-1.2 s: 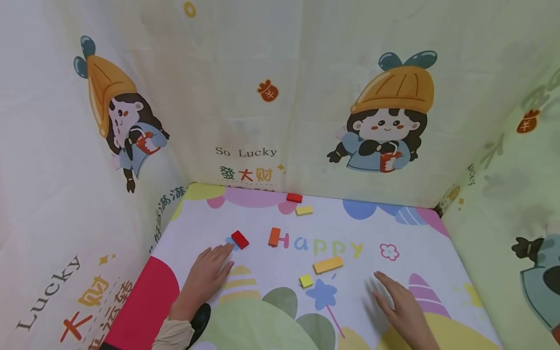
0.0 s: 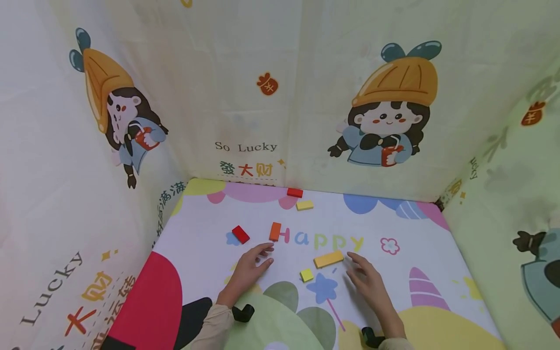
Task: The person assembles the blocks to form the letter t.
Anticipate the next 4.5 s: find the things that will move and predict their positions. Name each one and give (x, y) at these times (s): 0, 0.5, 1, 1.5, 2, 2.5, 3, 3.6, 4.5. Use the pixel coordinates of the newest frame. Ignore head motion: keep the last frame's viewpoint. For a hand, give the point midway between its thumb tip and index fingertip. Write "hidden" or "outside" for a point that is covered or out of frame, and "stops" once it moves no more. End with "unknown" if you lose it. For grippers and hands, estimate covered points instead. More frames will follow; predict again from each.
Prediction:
long yellow block: (329, 260) (329, 260) (326, 258) (323, 257) (322, 256) (320, 254) (317, 251) (315, 249) (316, 244)
left hand: (272, 256) (291, 255) (301, 257) (305, 257) (311, 258) (313, 255) (314, 255) (313, 253) (314, 247)
right hand: (349, 266) (344, 261) (336, 259) (329, 259) (323, 261) (321, 259) (319, 256) (318, 255) (318, 251)

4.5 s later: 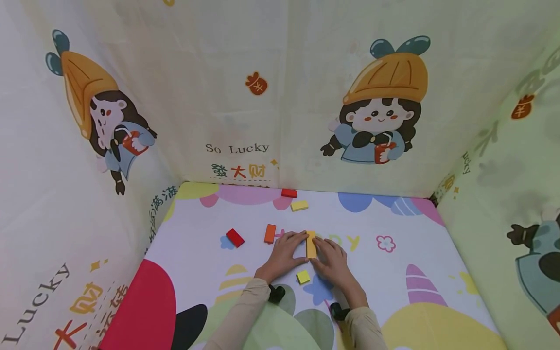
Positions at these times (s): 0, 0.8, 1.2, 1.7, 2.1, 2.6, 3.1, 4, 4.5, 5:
orange block: (270, 233) (270, 233) (270, 233) (270, 233) (270, 233) (272, 232) (272, 232) (284, 230) (291, 228) (298, 225)
left hand: (309, 249) (309, 247) (300, 246) (284, 238) (277, 235) (275, 235) (273, 234) (286, 231) (292, 228) (298, 225)

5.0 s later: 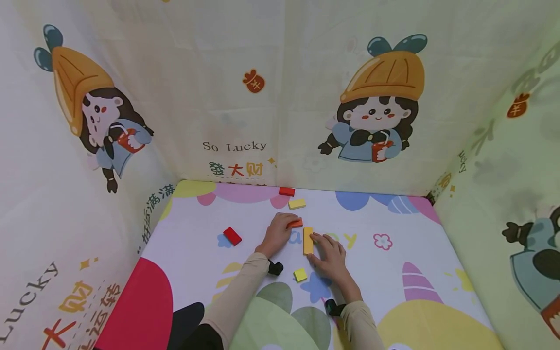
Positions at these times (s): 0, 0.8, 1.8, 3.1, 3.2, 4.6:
left hand: (295, 224) (302, 223) (303, 224) (298, 223) (297, 224) (265, 230)

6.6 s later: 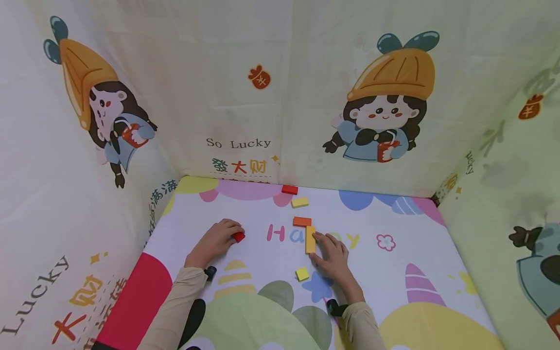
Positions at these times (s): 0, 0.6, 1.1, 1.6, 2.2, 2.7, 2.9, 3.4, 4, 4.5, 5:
red block: (237, 235) (246, 229) (255, 227) (261, 227) (264, 227) (268, 224) (268, 223) (275, 223) (281, 221) (289, 219) (293, 219)
left hand: (238, 239) (248, 232) (259, 230) (265, 230) (267, 229) (270, 227) (272, 226) (278, 225) (285, 223) (291, 222) (296, 221)
right hand: (313, 246) (312, 246) (314, 245) (316, 238) (313, 228) (305, 222) (303, 222) (300, 223) (301, 221) (307, 220) (313, 221)

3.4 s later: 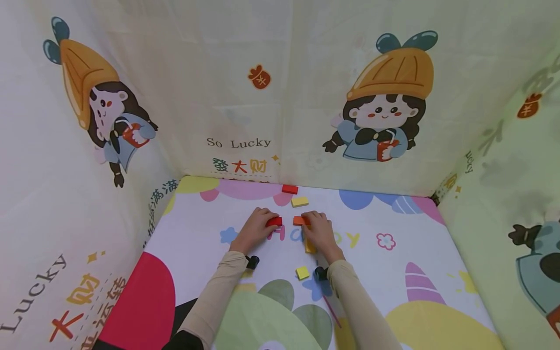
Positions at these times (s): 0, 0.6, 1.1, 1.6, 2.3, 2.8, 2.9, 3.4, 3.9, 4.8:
orange block: (301, 221) (301, 219) (307, 218) (312, 218) (318, 220) stops
red block: (275, 222) (281, 220) (289, 218) (293, 218) (298, 220) stops
left hand: (278, 224) (285, 222) (291, 221) (296, 220) (301, 221) (304, 222) stops
right hand: (301, 222) (301, 221) (307, 219) (313, 220) (320, 222) stops

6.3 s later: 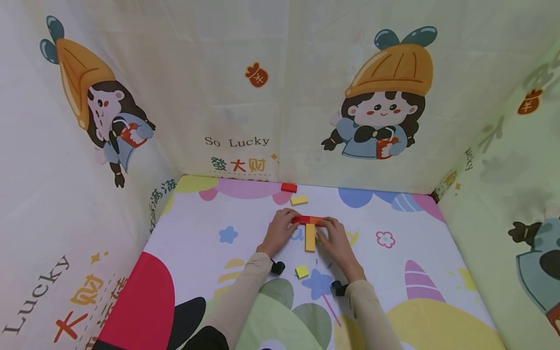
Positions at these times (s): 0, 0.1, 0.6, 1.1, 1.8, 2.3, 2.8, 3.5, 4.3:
right hand: (317, 230) (317, 231) (314, 236) (309, 243) (308, 244) (307, 244) (310, 240) (320, 224) (318, 223)

